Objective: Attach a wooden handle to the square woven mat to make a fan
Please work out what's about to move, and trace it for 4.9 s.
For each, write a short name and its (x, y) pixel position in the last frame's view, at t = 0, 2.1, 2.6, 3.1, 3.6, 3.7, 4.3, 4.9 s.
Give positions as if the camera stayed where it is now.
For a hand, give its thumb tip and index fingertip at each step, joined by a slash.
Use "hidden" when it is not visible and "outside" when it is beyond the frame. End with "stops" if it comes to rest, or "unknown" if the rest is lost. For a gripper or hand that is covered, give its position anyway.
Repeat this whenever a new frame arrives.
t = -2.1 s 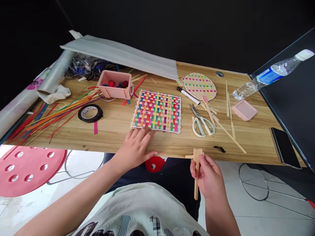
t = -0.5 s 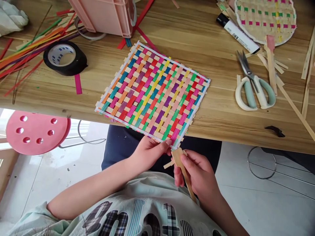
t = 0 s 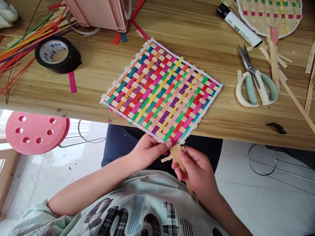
square multicolored woven mat: (161, 92) (151, 91) (149, 89) (143, 82) (137, 86) (135, 89) (138, 86) (146, 85)
paddle-shaped wooden handle: (183, 170) hidden (175, 162) (166, 162) (151, 172) (148, 176) (149, 173) (154, 174)
short thin wooden strip: (167, 159) hidden (166, 174) (169, 158) (163, 126) (162, 129) (163, 130) (166, 130)
left hand: (174, 143)/(171, 152) (162, 138)/(159, 152) (162, 137)/(157, 151) (163, 137)/(163, 150) (155, 136)/(157, 151) (153, 139)/(155, 153) (156, 138)/(157, 153) (160, 135)/(162, 153)

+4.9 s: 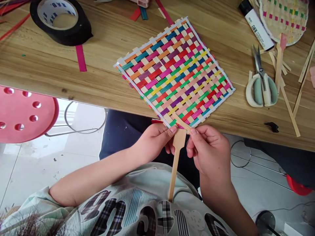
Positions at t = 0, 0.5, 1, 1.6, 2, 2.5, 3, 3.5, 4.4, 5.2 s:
square multicolored woven mat: (176, 73) (177, 72) (164, 64) (164, 66) (174, 67) (161, 58) (165, 60) (167, 60) (161, 63) (169, 66)
paddle-shaped wooden handle: (175, 164) (176, 161) (173, 156) (173, 156) (174, 158) (172, 149) (172, 152) (173, 151) (171, 155) (173, 158)
short thin wooden strip: (182, 123) (219, 116) (203, 122) (191, 126) (191, 130) (186, 119) (185, 120) (187, 120) (179, 123) (180, 127)
left hand: (184, 126)/(178, 145) (184, 122)/(178, 140) (178, 118)/(172, 137) (175, 120)/(170, 141) (179, 123)/(175, 146) (171, 112)/(171, 130) (172, 114)/(171, 133) (163, 124)/(165, 124) (160, 127)/(161, 124) (160, 130)/(163, 128)
right hand: (191, 128)/(192, 139) (218, 118)/(224, 122) (208, 126)/(215, 130) (192, 129)/(199, 140) (189, 130)/(204, 142) (192, 122)/(199, 123) (186, 120)/(190, 119) (187, 118)/(191, 117) (183, 127)/(180, 121) (185, 132)/(183, 129)

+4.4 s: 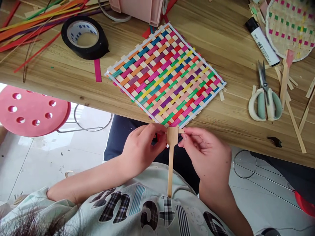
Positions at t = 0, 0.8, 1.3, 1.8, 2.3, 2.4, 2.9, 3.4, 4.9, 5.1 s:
square multicolored woven mat: (167, 77) (174, 80) (175, 75) (175, 72) (171, 75) (171, 76) hidden hidden hidden hidden
paddle-shaped wooden handle: (171, 161) (172, 165) (173, 158) (175, 161) (180, 166) (179, 164) (252, 165) outside outside hidden
short thin wooden strip: (181, 131) (181, 135) (182, 130) (183, 128) (183, 130) (182, 127) (306, 107) hidden hidden hidden
short thin wooden strip: hidden hidden hidden hidden hidden hidden hidden hidden (204, 58) (224, 39)
left hand: (162, 134)/(164, 132) (163, 137)/(165, 136) (163, 137)/(166, 132) (170, 133)/(168, 126) (169, 136)/(165, 126) (163, 139)/(158, 132) (172, 144)/(168, 147) unknown
right hand: (184, 135)/(182, 130) (186, 141)/(184, 137) (186, 139)/(184, 131) (187, 135)/(183, 127) (187, 143)/(186, 132) (175, 159)/(175, 149) (248, 168)/(226, 141) (301, 121)/outside (213, 64)/(205, 68) (220, 61)/(213, 62)

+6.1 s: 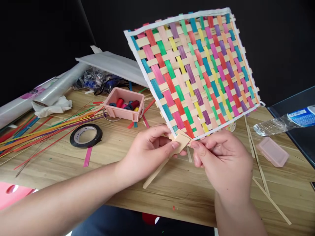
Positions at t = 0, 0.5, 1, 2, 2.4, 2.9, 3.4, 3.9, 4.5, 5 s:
square multicolored woven mat: (194, 72) (191, 73) (183, 69) (177, 76) (178, 81) (189, 72) (193, 58) (192, 56) (195, 54) (180, 54)
paddle-shaped wooden handle: (165, 161) (165, 158) (163, 161) (157, 167) (158, 171) (158, 168) (157, 163) (156, 163) (161, 151) (170, 143)
short thin wooden strip: (190, 141) (192, 137) (190, 138) (188, 140) (187, 142) (189, 143) (186, 143) (187, 144) (180, 145) (182, 144)
left hand: (184, 144)/(185, 136) (181, 139)/(180, 131) (182, 142)/(180, 133) (177, 137)/(177, 130) (172, 132)/(175, 129) (173, 132)/(177, 132) (170, 131)/(175, 131) (172, 134)/(176, 136) (166, 131)/(166, 139) (167, 136)/(175, 136)
right hand: (193, 142)/(207, 152) (197, 141)/(197, 138) (196, 140)/(197, 138) (192, 141)/(193, 140) (194, 142)/(196, 141) (197, 143)/(199, 144) (194, 143)/(197, 145) (193, 140)/(195, 144) (188, 143)/(191, 147) (188, 141)/(191, 142)

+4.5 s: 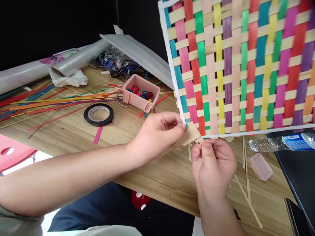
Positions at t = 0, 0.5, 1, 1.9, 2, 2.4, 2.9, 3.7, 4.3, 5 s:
square multicolored woven mat: (244, 62) (229, 59) (245, 61) outside hidden (267, 14) (301, 33) outside outside (311, 28)
paddle-shaped wooden handle: (180, 142) (190, 137) (193, 138) (191, 156) (199, 152) (198, 148) (213, 161) (207, 159) (210, 160) (205, 162)
short thin wooden strip: (200, 140) (201, 139) (204, 141) (219, 146) (225, 146) (213, 135) (228, 140) (221, 144) (222, 149) (218, 143)
left hand: (188, 125)/(187, 132) (189, 130)/(196, 131) (194, 130)/(202, 131) (214, 143)/(214, 141) (217, 142)/(216, 138) (204, 129)/(202, 124) (228, 142)/(218, 139) (215, 141)/(210, 141) (217, 143)/(216, 142) (215, 147)/(218, 135)
right hand: (204, 140)/(206, 144) (203, 139)/(205, 140) (207, 140)/(210, 143) (223, 147)/(228, 150) (227, 147)/(234, 149) (220, 138)/(216, 138) (236, 142)/(225, 142) (228, 145)/(222, 149) (227, 150)/(225, 155) (224, 145)/(224, 147)

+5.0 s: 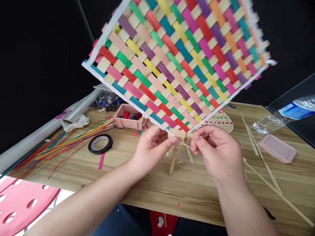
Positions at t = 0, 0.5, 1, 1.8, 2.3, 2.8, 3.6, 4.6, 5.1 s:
square multicolored woven mat: (182, 56) (205, 69) (203, 70) (190, 76) (180, 74) (165, 70) (167, 77) (172, 82) (155, 98)
paddle-shaped wooden handle: (175, 152) (175, 156) (174, 160) (168, 160) (169, 157) (165, 153) (164, 156) (170, 154) (163, 172)
short thin wooden strip: (190, 135) (189, 139) (190, 141) (199, 134) (198, 139) (186, 137) (189, 142) (190, 149) (186, 139)
left hand: (179, 138)/(179, 128) (178, 137)/(178, 129) (180, 138)/(179, 132) (177, 138)/(175, 130) (170, 133)/(170, 127) (168, 131)/(165, 124) (173, 141)/(171, 130) (175, 148)/(179, 141) (169, 133)/(176, 128)
right hand: (193, 135)/(195, 137) (193, 138)/(194, 141) (195, 140)/(196, 143) (216, 136)/(218, 138) (212, 140)/(217, 143) (193, 149)/(189, 142) (197, 145)/(194, 141) (194, 149)/(193, 149) (189, 141)/(190, 140)

